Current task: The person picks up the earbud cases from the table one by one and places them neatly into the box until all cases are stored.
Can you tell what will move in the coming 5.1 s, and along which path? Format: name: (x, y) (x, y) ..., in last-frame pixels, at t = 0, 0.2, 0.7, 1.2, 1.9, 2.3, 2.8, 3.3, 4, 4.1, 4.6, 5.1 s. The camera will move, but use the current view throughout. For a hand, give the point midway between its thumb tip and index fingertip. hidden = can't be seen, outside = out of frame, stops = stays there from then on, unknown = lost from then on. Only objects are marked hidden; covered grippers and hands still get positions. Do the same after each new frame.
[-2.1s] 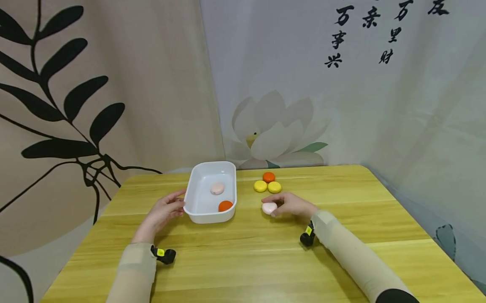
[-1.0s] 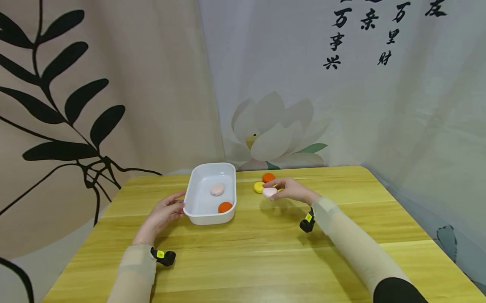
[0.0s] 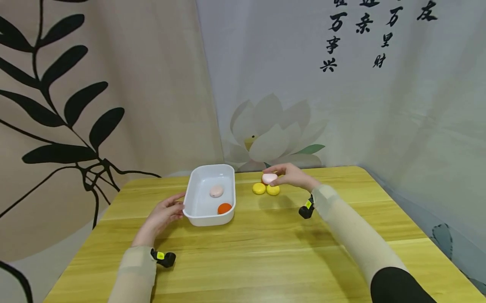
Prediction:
pink round earbud case: (270, 178) (269, 176) (269, 175) (269, 169) (261, 165) (257, 164) (247, 164) (237, 164) (223, 169) (220, 171) (214, 175) (212, 185)
right hand: (263, 179) (262, 176) (262, 174) (261, 169) (254, 166) (250, 165) (240, 165) (230, 165) (215, 171) (213, 172) (207, 177) (204, 186)

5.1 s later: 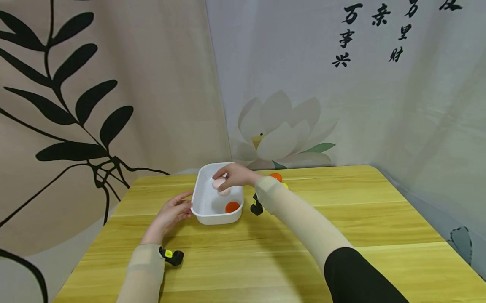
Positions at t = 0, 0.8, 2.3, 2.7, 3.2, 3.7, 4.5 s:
pink round earbud case: (219, 183) (221, 194) (218, 208) stops
right hand: (212, 185) (215, 195) (225, 182) (260, 167) (281, 172) (278, 181) (274, 187)

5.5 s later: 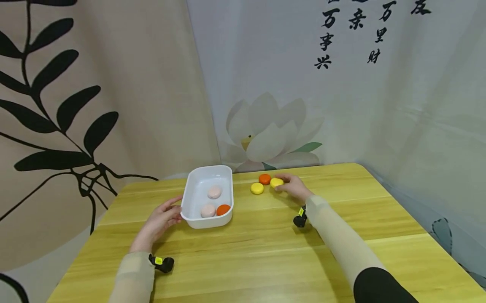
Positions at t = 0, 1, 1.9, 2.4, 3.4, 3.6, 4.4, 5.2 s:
yellow round earbud case: (276, 183) (277, 176) (280, 166) (280, 164) (276, 163) (276, 163) (273, 163) (264, 164)
right hand: (271, 182) (271, 174) (274, 166) (274, 164) (271, 163) (270, 163) (267, 163) (258, 164)

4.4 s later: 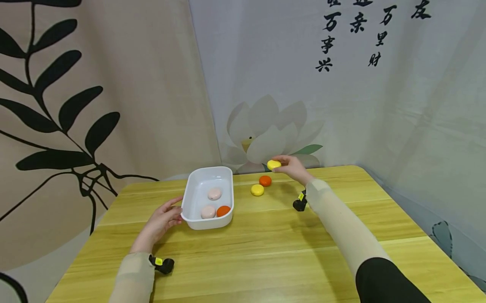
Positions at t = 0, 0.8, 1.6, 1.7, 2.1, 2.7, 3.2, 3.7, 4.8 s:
yellow round earbud case: (274, 165) (265, 165) (251, 167) (250, 168) (245, 171) (237, 176) (230, 184) (227, 189) (224, 200)
right hand: (268, 164) (259, 165) (245, 168) (244, 169) (239, 172) (231, 177) (224, 185) (220, 190) (221, 194)

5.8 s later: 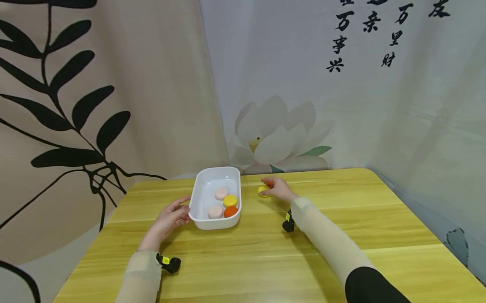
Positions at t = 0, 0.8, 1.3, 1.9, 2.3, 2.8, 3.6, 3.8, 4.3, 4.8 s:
yellow round earbud case: (264, 191) (263, 190) (264, 192) (265, 189) (266, 187) (268, 183) (272, 178) (273, 176) (274, 173) (275, 170)
right hand: (256, 186) (256, 190) (256, 192) (257, 190) (259, 187) (261, 183) (264, 178) (265, 177) (266, 173) (268, 171)

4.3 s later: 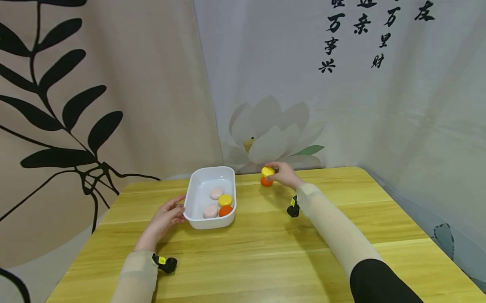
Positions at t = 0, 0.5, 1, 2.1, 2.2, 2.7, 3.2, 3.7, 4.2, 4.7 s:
yellow round earbud case: (268, 172) (269, 169) (268, 164) (268, 163) (268, 163) (266, 158) (261, 159) (255, 163) (247, 167) (240, 170)
right hand: (260, 172) (262, 170) (261, 165) (261, 164) (261, 163) (259, 160) (254, 160) (247, 164) (240, 168) (233, 171)

